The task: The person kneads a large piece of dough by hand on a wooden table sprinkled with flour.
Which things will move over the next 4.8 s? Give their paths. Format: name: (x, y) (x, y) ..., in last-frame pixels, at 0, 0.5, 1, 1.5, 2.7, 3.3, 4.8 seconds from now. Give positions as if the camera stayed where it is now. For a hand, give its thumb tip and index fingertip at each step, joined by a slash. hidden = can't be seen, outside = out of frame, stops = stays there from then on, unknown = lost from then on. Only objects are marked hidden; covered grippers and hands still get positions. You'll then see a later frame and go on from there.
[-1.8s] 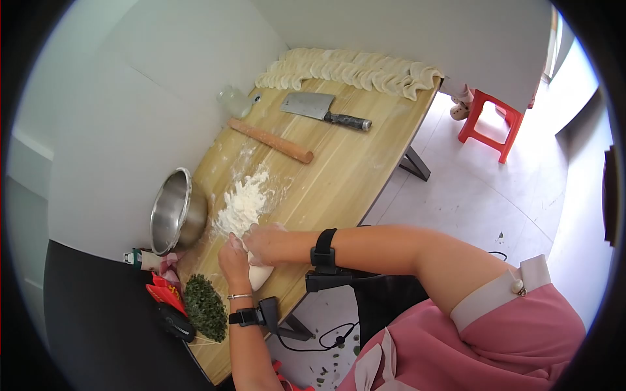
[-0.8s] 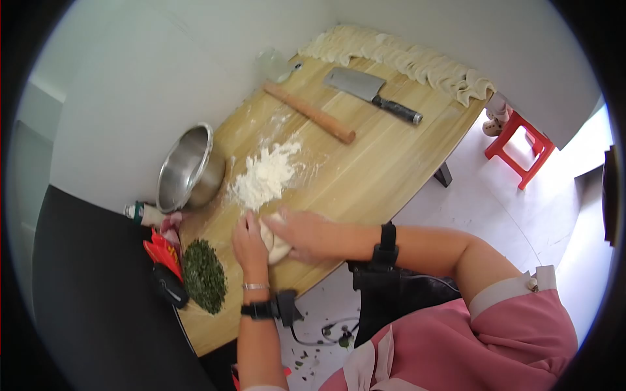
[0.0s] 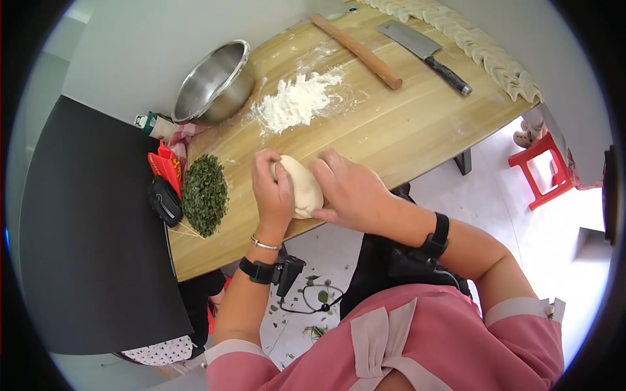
large ball of white dough: (299, 187) (292, 154) (299, 187) (290, 163) (308, 157) (311, 179) (323, 177)
left hand: (281, 163)/(279, 156) (285, 112)/(282, 123) (295, 176)/(288, 175) (276, 143)/(272, 142) (302, 112)/(299, 125) (293, 143)/(283, 146) (306, 167)/(295, 158)
right hand: (319, 209)/(321, 175) (293, 152)/(298, 127) (320, 202)/(315, 191) (304, 176)/(296, 149) (309, 160)/(319, 131) (323, 197)/(323, 185) (334, 195)/(319, 154)

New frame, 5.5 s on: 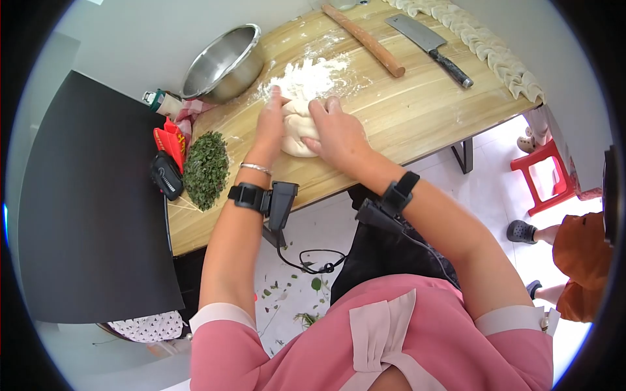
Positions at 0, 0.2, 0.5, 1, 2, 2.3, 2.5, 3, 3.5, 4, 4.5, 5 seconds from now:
large ball of white dough: (299, 129) (304, 150) (309, 147) (311, 136) (312, 134) (300, 152) (303, 164) (303, 136) (316, 142) (305, 135) (301, 141) (338, 138)
left hand: (278, 88)/(292, 102) (282, 115)/(282, 128) (290, 133)/(286, 131) (308, 92)/(299, 107) (308, 90)/(305, 104) (283, 103)/(285, 121) (291, 138)/(287, 138) (288, 99)/(282, 108) (302, 107)/(302, 115) (299, 91)/(299, 102) (283, 86)/(295, 111) (326, 127)/(321, 117)
right hand: (308, 140)/(317, 113) (320, 166)/(314, 148) (331, 163)/(317, 136) (317, 156)/(331, 130) (309, 133)/(321, 110) (311, 159)/(306, 139) (326, 185)/(306, 172) (305, 135)/(295, 111) (318, 173)/(317, 156) (304, 133)/(306, 102) (318, 153)/(316, 125) (343, 151)/(338, 120)

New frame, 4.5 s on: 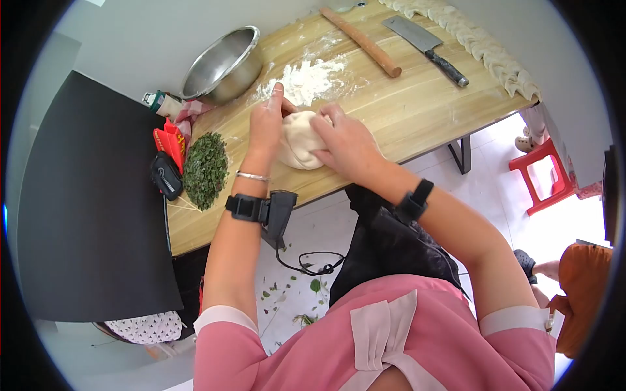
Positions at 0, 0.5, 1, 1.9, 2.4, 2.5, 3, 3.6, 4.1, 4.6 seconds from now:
large ball of white dough: (299, 140) (335, 136) (319, 122) (320, 146) (307, 128) (303, 136) (327, 139) (319, 143) (321, 143) (304, 123)
left hand: (282, 86)/(294, 110) (324, 126)/(319, 116) (319, 85)/(314, 95) (302, 116)/(297, 119) (304, 81)/(304, 102) (291, 84)/(301, 105) (308, 109)/(305, 114) (322, 85)/(310, 98) (310, 110)/(306, 112) (298, 77)/(302, 94)
right hand: (316, 151)/(314, 124) (341, 149)/(335, 119) (319, 119)/(325, 100) (323, 157)/(322, 123) (311, 128)/(320, 109) (315, 146)/(322, 127) (342, 153)/(336, 121) (315, 154)/(329, 125) (322, 155)/(323, 113) (312, 129)/(320, 102)

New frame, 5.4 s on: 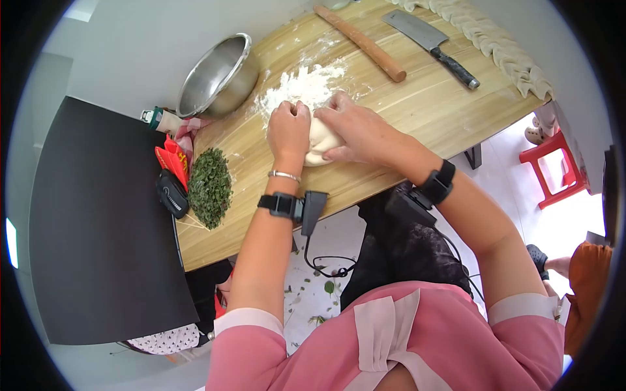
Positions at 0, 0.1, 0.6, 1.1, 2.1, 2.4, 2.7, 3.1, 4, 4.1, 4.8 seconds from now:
large ball of white dough: (319, 140) (314, 135) (320, 177) (316, 146) (315, 154) (308, 138) (320, 171) (317, 159) (330, 171) (328, 163) (322, 149)
left hand: (301, 102)/(294, 114) (302, 96)/(292, 110) (330, 170)/(314, 159) (307, 113)/(304, 114) (296, 123)/(296, 123) (302, 101)/(295, 114) (298, 144)/(292, 142) (299, 132)/(300, 127) (309, 155)/(304, 147) (308, 141)/(304, 137) (327, 122)/(314, 120)
right hand: (330, 153)/(320, 116) (323, 146)/(316, 110) (333, 206)/(332, 173) (312, 154)/(317, 123) (320, 164)/(307, 124) (306, 144)/(320, 113) (330, 194)/(332, 171) (331, 176)/(320, 138) (347, 185)/(339, 158) (342, 183)/(326, 151) (326, 180)/(337, 143)

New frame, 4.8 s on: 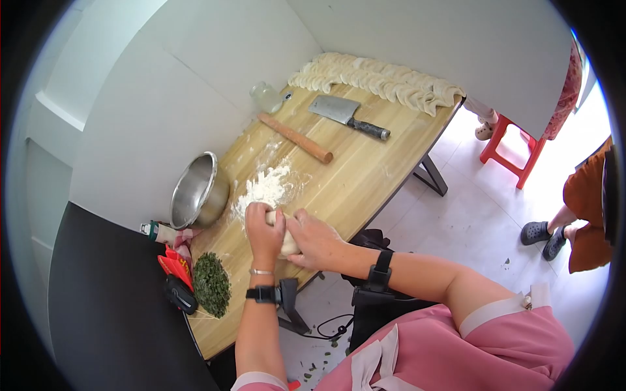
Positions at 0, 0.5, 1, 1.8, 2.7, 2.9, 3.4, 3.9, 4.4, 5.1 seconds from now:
large ball of white dough: (284, 234) (291, 247) (278, 224) (284, 227) (291, 232) (286, 229) (284, 249) (286, 240) (279, 249) (294, 225)
left hand: (282, 213)/(272, 214) (283, 244)/(274, 236) (267, 197)/(268, 208) (270, 208)/(270, 201) (274, 222)/(276, 224) (265, 204)/(268, 211) (274, 221)/(272, 233) (273, 211)/(270, 219) (249, 222)/(260, 222) (280, 204)/(273, 207)
right hand: (293, 255)/(291, 226) (305, 260)/(286, 233) (278, 227)/(282, 207) (287, 233)/(279, 206) (305, 247)/(280, 220) (296, 238)/(273, 207) (289, 272)/(297, 245) (283, 250)/(283, 219) (293, 259)/(286, 237) (295, 228)/(294, 208)

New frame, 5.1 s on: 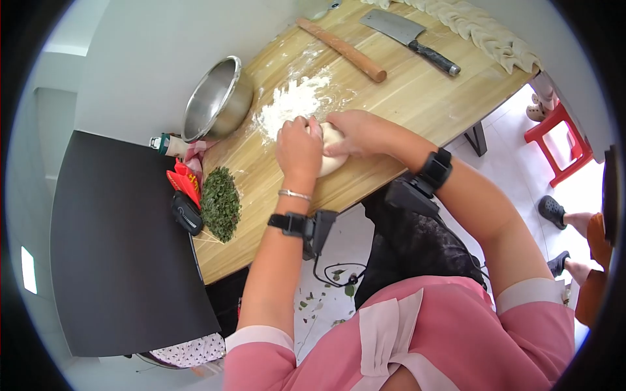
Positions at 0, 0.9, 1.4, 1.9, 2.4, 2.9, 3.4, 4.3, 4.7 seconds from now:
large ball of white dough: (327, 149) (323, 153) (308, 151) (335, 159) (322, 138) (323, 182) (308, 157) (307, 164) (313, 185)
left hand: (313, 120)/(304, 123) (310, 123)/(306, 127) (266, 108)/(292, 122) (313, 142)/(310, 142) (306, 97)/(302, 120) (314, 149)/(311, 146) (290, 124)/(293, 136) (275, 173)/(280, 161) (300, 196)/(289, 182)
right hand: (328, 153)/(330, 128) (329, 167)/(331, 126) (322, 168)/(326, 136) (348, 174)/(340, 145) (327, 151)/(328, 112) (323, 198)/(329, 154) (313, 170)/(325, 133) (277, 144)/(293, 144) (267, 196)/(284, 178)

